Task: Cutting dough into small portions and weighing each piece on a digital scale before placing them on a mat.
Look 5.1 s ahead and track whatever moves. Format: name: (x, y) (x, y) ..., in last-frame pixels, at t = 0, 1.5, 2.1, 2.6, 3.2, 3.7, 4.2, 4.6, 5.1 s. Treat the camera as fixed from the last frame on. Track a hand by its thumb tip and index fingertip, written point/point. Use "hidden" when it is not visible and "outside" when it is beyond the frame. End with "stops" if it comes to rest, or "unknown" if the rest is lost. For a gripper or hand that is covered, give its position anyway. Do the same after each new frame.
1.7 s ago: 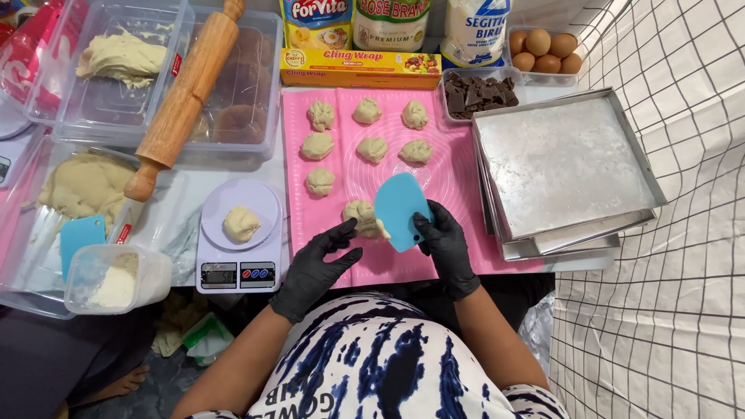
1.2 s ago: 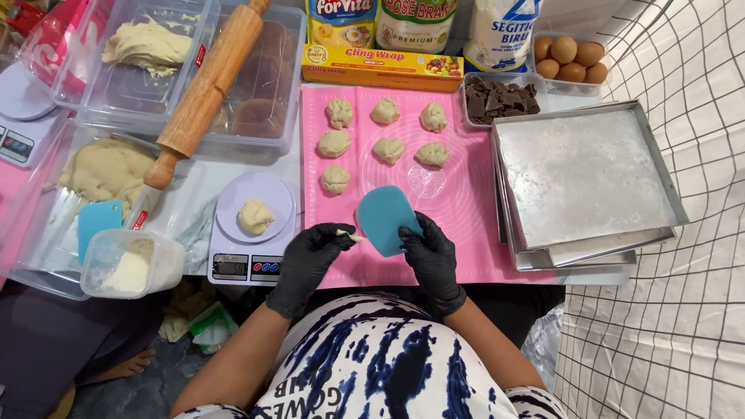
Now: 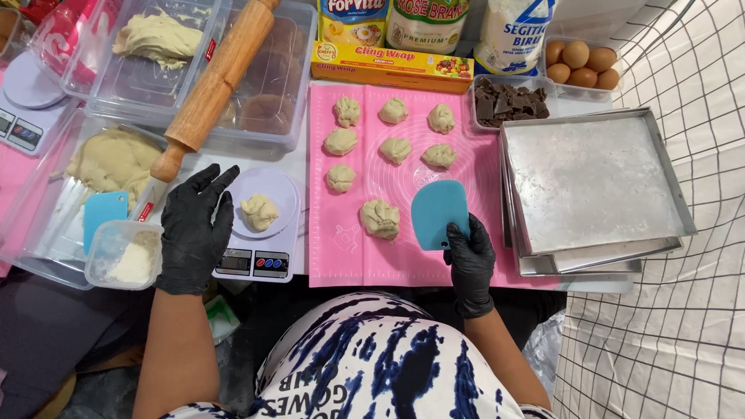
small round dough ball: (258, 212) (241, 214) (263, 185) (322, 186) (387, 187) stops
left hand: (226, 199)/(237, 169) (250, 193)/(252, 202) (262, 185)/(251, 157) (404, 196)/(417, 172) (374, 177)/(390, 149) (401, 186)/(408, 152) (376, 181)/(385, 148) (379, 233)/(375, 190) (391, 248)/(380, 202)
right hand: (450, 224)/(466, 214) (462, 228)/(476, 222) (460, 231)/(472, 225) (455, 235)/(468, 229) (453, 235)/(467, 229) (452, 235)/(467, 229) (452, 235)/(466, 230) (448, 229)/(463, 218) (451, 232)/(468, 220)

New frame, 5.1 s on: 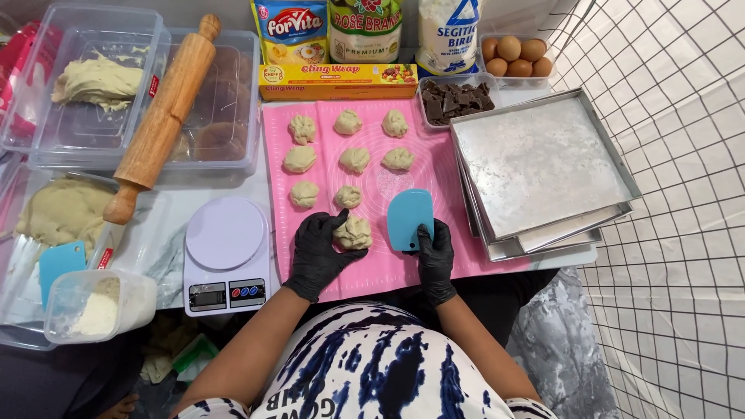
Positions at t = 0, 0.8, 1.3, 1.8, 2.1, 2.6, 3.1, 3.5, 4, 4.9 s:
blue plastic dough scraper: (410, 219) (414, 218) (441, 220) (435, 230) (428, 229) (438, 230) (438, 230) (435, 227) (436, 230) (432, 235)
larger dough lump: (353, 233) (363, 250) (355, 247) (344, 244) stops
left hand: (365, 256)/(348, 212) (360, 264)/(363, 259) (350, 260)/(350, 257) (317, 244)/(322, 229) (281, 199)/(258, 186) (270, 185)/(258, 188) (278, 242)/(260, 250) (285, 274)/(273, 258) (287, 268)/(272, 240) (274, 174)/(268, 176)
right hand: (422, 231)/(436, 217) (423, 228)/(439, 217) (446, 232)/(450, 218) (443, 241)/(455, 229) (438, 240)/(450, 229) (446, 242)/(461, 228) (447, 245)/(463, 230) (445, 243)/(458, 226) (447, 243)/(454, 231) (444, 243)/(453, 231)

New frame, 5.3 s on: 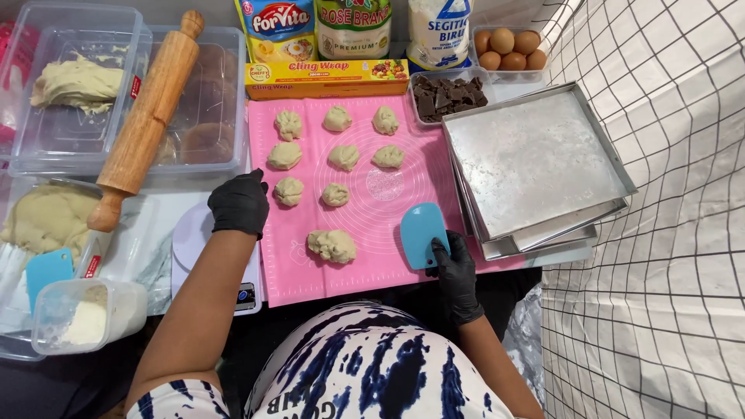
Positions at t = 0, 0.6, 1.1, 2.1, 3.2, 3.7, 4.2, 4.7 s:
blue plastic dough scraper: (424, 235) (427, 238) (423, 238) (419, 239) (415, 238) (419, 239) (404, 235) (418, 234)
left hand: (263, 177)/(255, 174) (264, 126)/(246, 90) (261, 113)/(254, 81) (258, 111)/(258, 72) (264, 113)/(259, 70) (270, 111)/(254, 70) (337, 270)/(337, 216) (344, 268)/(341, 238)
right hand: (436, 243)/(446, 231) (441, 247)/(450, 235) (436, 244)/(445, 234) (433, 246)/(437, 239) (430, 245)/(432, 240) (433, 245)/(435, 239) (413, 240)/(421, 227) (426, 242)/(435, 230)

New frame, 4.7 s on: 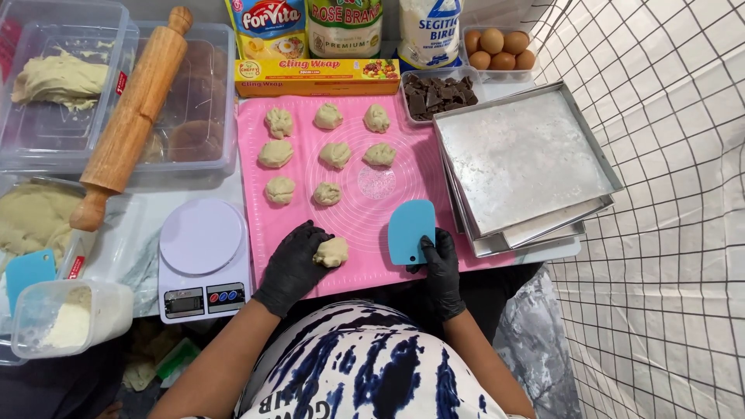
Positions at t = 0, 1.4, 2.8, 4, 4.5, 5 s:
blue plastic dough scraper: (411, 232) (418, 230) (367, 223) (368, 227) (362, 220) (356, 219)
larger dough lump: (332, 251) (367, 244) (350, 246) (350, 250) stops
left hand: (337, 266)/(334, 236) (369, 251)/(367, 213) (371, 252)/(359, 241) (373, 259)/(365, 241) (363, 257)/(355, 248) (358, 253)/(353, 246)
right hand: (419, 239)/(428, 228) (429, 237)/(438, 225) (367, 257)/(377, 226) (370, 253)/(382, 223) (366, 248)/(376, 214) (362, 245)/(365, 213)

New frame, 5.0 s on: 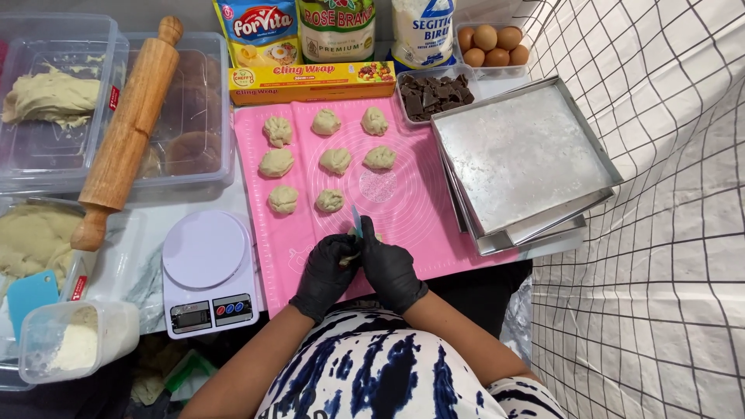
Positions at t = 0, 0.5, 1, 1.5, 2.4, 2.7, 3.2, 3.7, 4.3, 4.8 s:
blue plastic dough scraper: (357, 222) (370, 249) (403, 246) (375, 250) (366, 242) (368, 234) (385, 240) (416, 237) (450, 225) (443, 212)
larger dough lump: (348, 256) (351, 250) (365, 249) (353, 251) (350, 251) (352, 248) (348, 249) (353, 254) stops
small irregular dough piece: hidden hidden hidden hidden hidden hidden hidden (390, 242) (402, 249) (403, 252)
left hand: (362, 257)/(356, 250) (362, 255)/(354, 250) (357, 257)/(356, 247) (353, 257)/(352, 248) (354, 255)/(352, 246) (356, 258)/(356, 249) (353, 256)/(344, 243) (357, 260)/(361, 238) (383, 272)/(374, 235) (414, 273)/(415, 231)
right hand: (365, 249)/(366, 217) (379, 282)/(379, 253) (401, 246)/(417, 234) (378, 267)/(389, 242) (371, 266)/(379, 237) (370, 259)/(381, 230) (389, 245)/(404, 231) (434, 241)/(445, 229) (452, 258)/(462, 234) (454, 226)/(467, 214)

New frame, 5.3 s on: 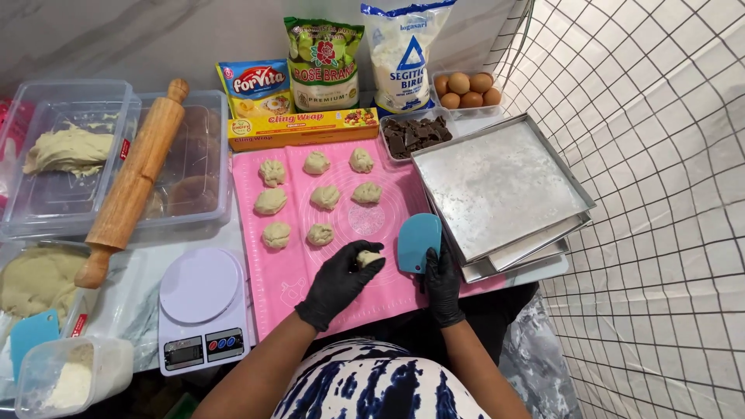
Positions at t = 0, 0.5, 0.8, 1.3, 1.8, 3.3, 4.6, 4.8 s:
blue plastic dough scraper: (419, 242) (417, 242) (415, 240) (415, 242) (416, 243) (381, 257) (329, 267) hidden
small irregular dough piece: (369, 257) (189, 283) (166, 289) (193, 277) (215, 290) stops
left hand: (386, 262)/(378, 243) (200, 283)/(189, 263) (176, 288)/(163, 267) (181, 264)/(188, 250) (161, 260)/(171, 249) (351, 296)/(336, 258) (350, 290)/(343, 273) (351, 291)/(344, 274)
right hand: (430, 261)/(444, 240) (428, 255)/(442, 241) (425, 255)/(439, 237) (426, 256)/(439, 238) (433, 259)/(443, 242) (395, 268)/(399, 258) (353, 282)/(345, 275) (343, 275)/(339, 271)

